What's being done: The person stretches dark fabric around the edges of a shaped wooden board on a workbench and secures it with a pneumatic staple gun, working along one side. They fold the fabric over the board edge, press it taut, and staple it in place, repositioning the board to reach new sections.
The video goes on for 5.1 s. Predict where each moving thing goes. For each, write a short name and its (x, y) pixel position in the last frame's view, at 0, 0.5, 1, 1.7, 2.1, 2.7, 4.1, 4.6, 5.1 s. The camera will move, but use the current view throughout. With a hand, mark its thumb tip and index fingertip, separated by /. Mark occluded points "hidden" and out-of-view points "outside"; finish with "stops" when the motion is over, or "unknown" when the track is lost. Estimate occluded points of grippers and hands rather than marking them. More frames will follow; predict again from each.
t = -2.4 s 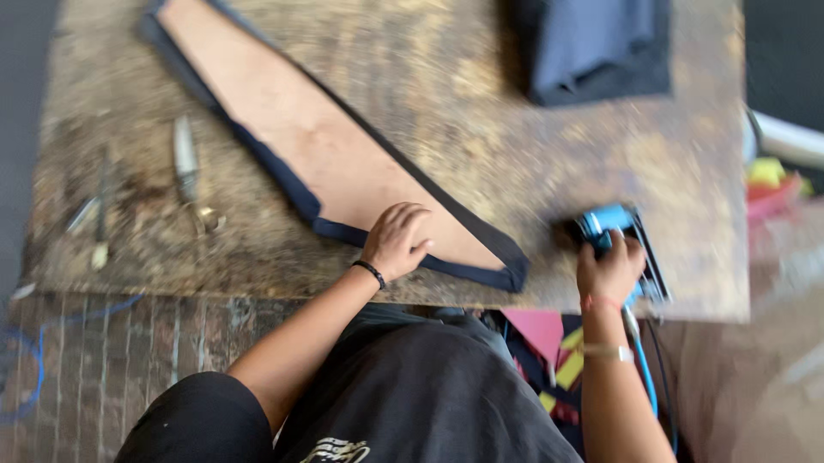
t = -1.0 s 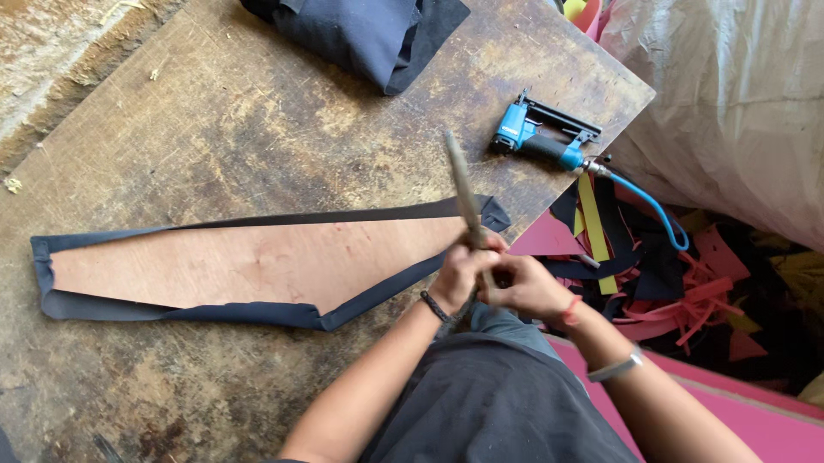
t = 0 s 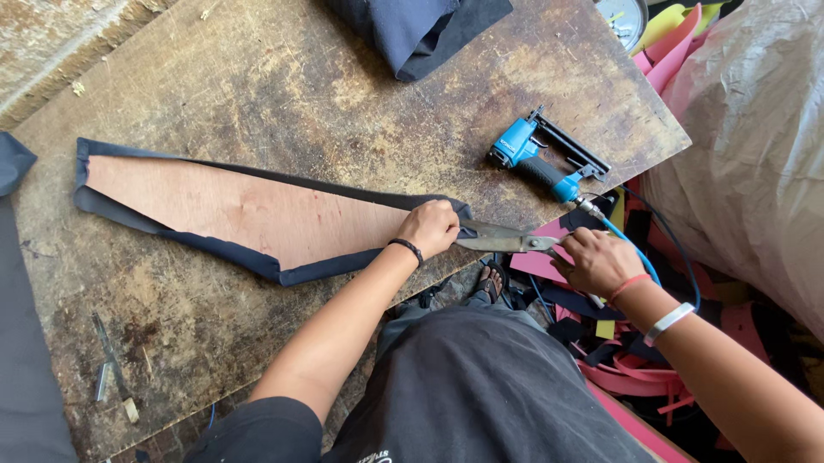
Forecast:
wooden board wrapped in dark fabric: (264, 216) (254, 218) (254, 219) (257, 235) (266, 238) (274, 236) (252, 221) (252, 221) (277, 208)
large metal scissors: (521, 242) (497, 242) (509, 258) (369, 307) (378, 296) (384, 298) (421, 268) (210, 310) (139, 332)
left hand: (455, 228)/(453, 229) (453, 222)/(448, 224) (437, 237)/(426, 237) (470, 255)/(467, 258) (469, 255)/(465, 258) (470, 255)/(467, 256) (303, 331)/(308, 330) (262, 292)/(265, 291) (177, 329)/(155, 340)
right hand: (552, 260)/(566, 246) (524, 254)/(533, 246) (500, 297)/(511, 317) (361, 312)/(345, 331) (367, 291)/(350, 306) (371, 293)/(355, 313) (435, 304)/(452, 315) (269, 327)/(269, 324) (395, 264)/(409, 250)

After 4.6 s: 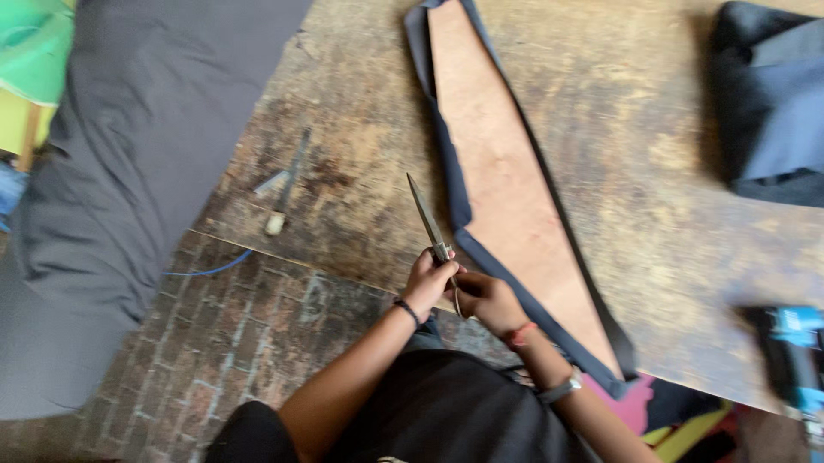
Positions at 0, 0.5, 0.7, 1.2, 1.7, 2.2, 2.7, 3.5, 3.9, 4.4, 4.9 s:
wooden board wrapped in dark fabric: (505, 199) (509, 198) (501, 205) (512, 203) (536, 199) (554, 198) (544, 200) (537, 184) (520, 179) (545, 191) (532, 171)
blue pneumatic staple gun: (796, 354) (796, 354) (796, 354) (796, 354) (796, 354) (796, 354) (796, 354) (708, 416) (697, 412) (755, 412) (795, 373)
large metal scissors: (438, 244) (320, 189) stops
left hand: (457, 257)/(454, 256) (335, 207)/(312, 200) (365, 205)/(352, 181) (589, 304)/(601, 294) (657, 335)/(653, 330) (681, 343)/(686, 350) (669, 352)/(685, 353) (661, 364)/(664, 362) (651, 366)/(642, 360) (675, 354)/(673, 353) (653, 364)/(665, 339)
right hand: (454, 294)/(447, 288) (576, 334)/(593, 332) (631, 405)/(640, 417) (655, 398)/(633, 390) (660, 349)/(649, 344) (653, 366)/(655, 354) (657, 365)/(672, 356) (676, 411)/(675, 422) (674, 400)/(670, 408) (736, 407)/(758, 411) (738, 342)/(752, 334)

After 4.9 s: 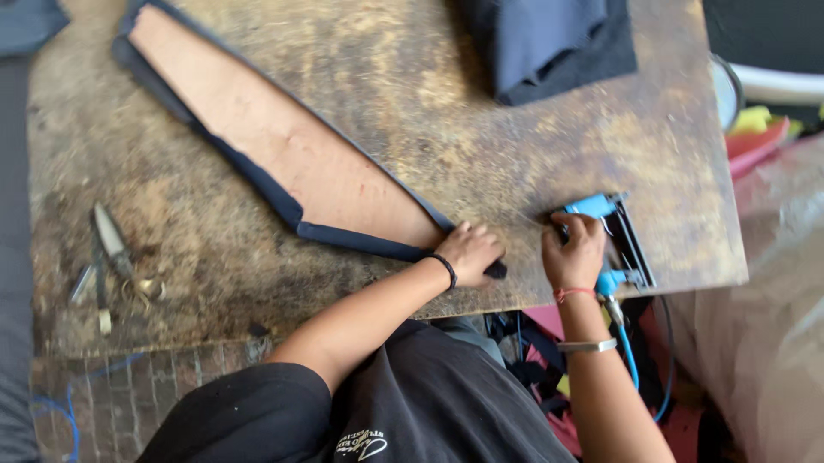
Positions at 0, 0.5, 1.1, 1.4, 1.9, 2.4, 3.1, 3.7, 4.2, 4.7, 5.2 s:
wooden board wrapped in dark fabric: (303, 154) (312, 159) (312, 159) (312, 159) (310, 168) (311, 160) (306, 165) (299, 173) (287, 149) (287, 149) (311, 154)
large metal scissors: (122, 257) (122, 257) (162, 257) (334, 305) (533, 387) (542, 353) (513, 325) (493, 302) (345, 246) (162, 239) (127, 246)
left hand: (490, 282)/(495, 254) (224, 230)/(192, 220) (198, 257)/(184, 255) (354, 325)/(360, 305) (472, 313)/(475, 304) (475, 281)/(474, 278) (476, 282)/(475, 279) (452, 288)/(446, 283) (287, 314)/(287, 311) (209, 241)/(210, 246) (199, 240)/(187, 225)
right hand: (549, 231)/(557, 220) (356, 233)/(352, 224) (321, 323)/(325, 311) (332, 355)/(337, 335) (513, 408)/(541, 412) (553, 364)/(572, 359) (524, 328)/(540, 323) (504, 310)/(525, 316) (375, 271)/(400, 267) (230, 262)/(237, 249) (374, 196)/(393, 161)

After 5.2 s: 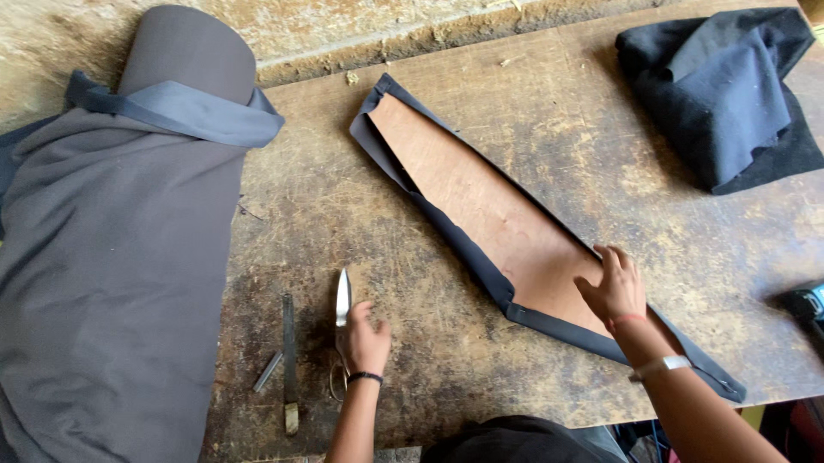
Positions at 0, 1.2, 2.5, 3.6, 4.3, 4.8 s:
wooden board wrapped in dark fabric: (521, 238) (543, 303) (526, 287) (525, 291) (566, 284) (574, 294)
blue pneumatic staple gun: (809, 311) (809, 311) (822, 299) (611, 307) (725, 296) (725, 296)
left hand: (385, 323)/(369, 307) (476, 343)/(468, 326) (531, 340)/(511, 329) (545, 341)/(528, 336) (532, 297)/(506, 282) (567, 219)/(579, 218)
right hand: (577, 277)/(599, 244) (586, 313)/(574, 294) (774, 312)/outside (609, 323)/(612, 305) (659, 232)/(680, 199) (598, 193)/(615, 176)

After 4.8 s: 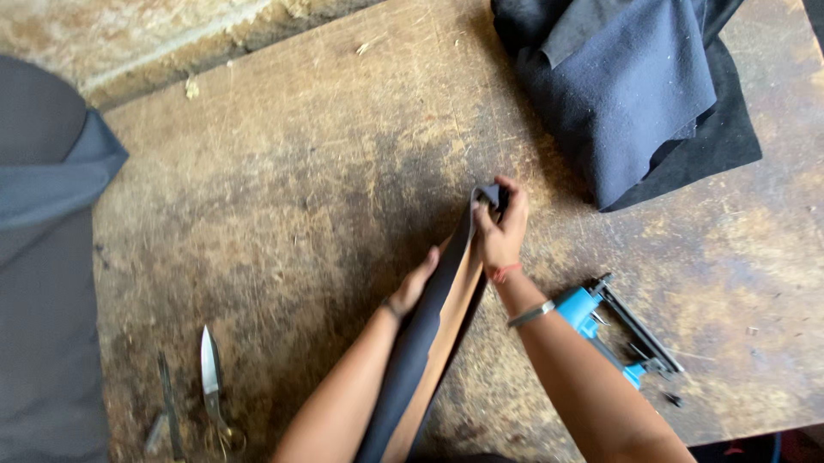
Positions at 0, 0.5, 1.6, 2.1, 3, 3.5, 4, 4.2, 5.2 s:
wooden board wrapped in dark fabric: (425, 354) (433, 306) (438, 325) (450, 341) (454, 340) (429, 326) (433, 334) (437, 326) (423, 330)
blue pneumatic staple gun: (612, 334) (612, 334) (612, 334) (609, 335) (577, 254) (592, 269) (593, 289) (593, 289) (589, 279)
left hand: (436, 249)/(463, 236) (477, 208)/(492, 186) (487, 209)/(469, 203) (522, 221)/(496, 210) (514, 223)/(494, 207) (473, 180)/(466, 156) (439, 255)/(445, 224) (448, 245)/(453, 214) (452, 252)/(449, 193)
right hand: (478, 208)/(498, 185) (478, 224)/(484, 221) (499, 198)/(495, 210) (567, 351)/(620, 310) (554, 254)/(565, 277) (553, 291)/(584, 258) (495, 211)/(474, 216) (499, 214)/(483, 218) (559, 290)/(593, 263)

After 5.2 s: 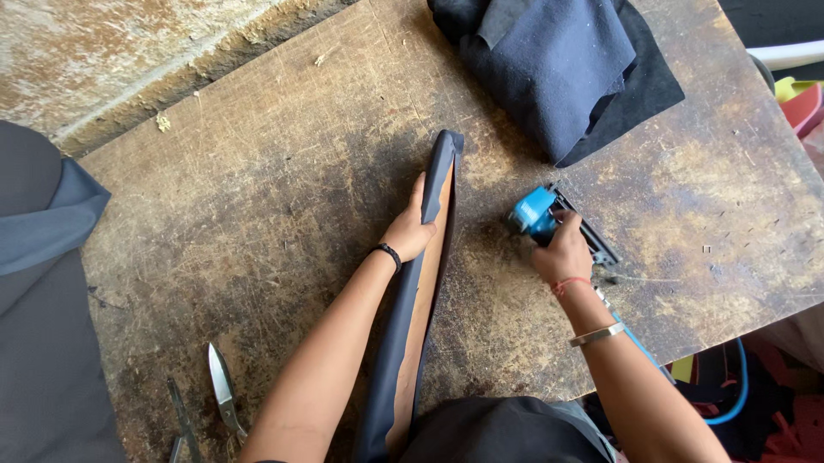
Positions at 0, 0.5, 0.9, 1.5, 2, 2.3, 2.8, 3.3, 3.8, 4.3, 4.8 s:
wooden board wrapped in dark fabric: (415, 302) (409, 304) (413, 307) (395, 292) (410, 300) (413, 293) (396, 288) (389, 288) (391, 295) (391, 279) (402, 278)
blue pneumatic staple gun: (556, 229) (481, 196) (476, 227) (534, 233) (534, 233) (534, 233) (534, 233) (478, 220) (434, 236) (485, 241) (498, 241)
left hand: (430, 226)/(418, 173) (422, 224)/(414, 172) (427, 234)/(416, 173) (416, 200)/(390, 147) (386, 292)/(387, 263) (425, 246)/(400, 205) (402, 254)/(378, 201) (390, 253)/(369, 198) (387, 259)/(368, 200) (386, 232)/(367, 184) (381, 345)/(377, 303)
right hand: (531, 243)/(556, 214) (475, 205)/(487, 204) (470, 242)/(490, 240) (474, 256)/(487, 229) (432, 216)/(419, 227) (434, 226)/(422, 234) (423, 241)/(432, 248) (467, 235)/(473, 221) (432, 254)/(450, 240) (454, 262)/(471, 226) (426, 238)/(409, 245)

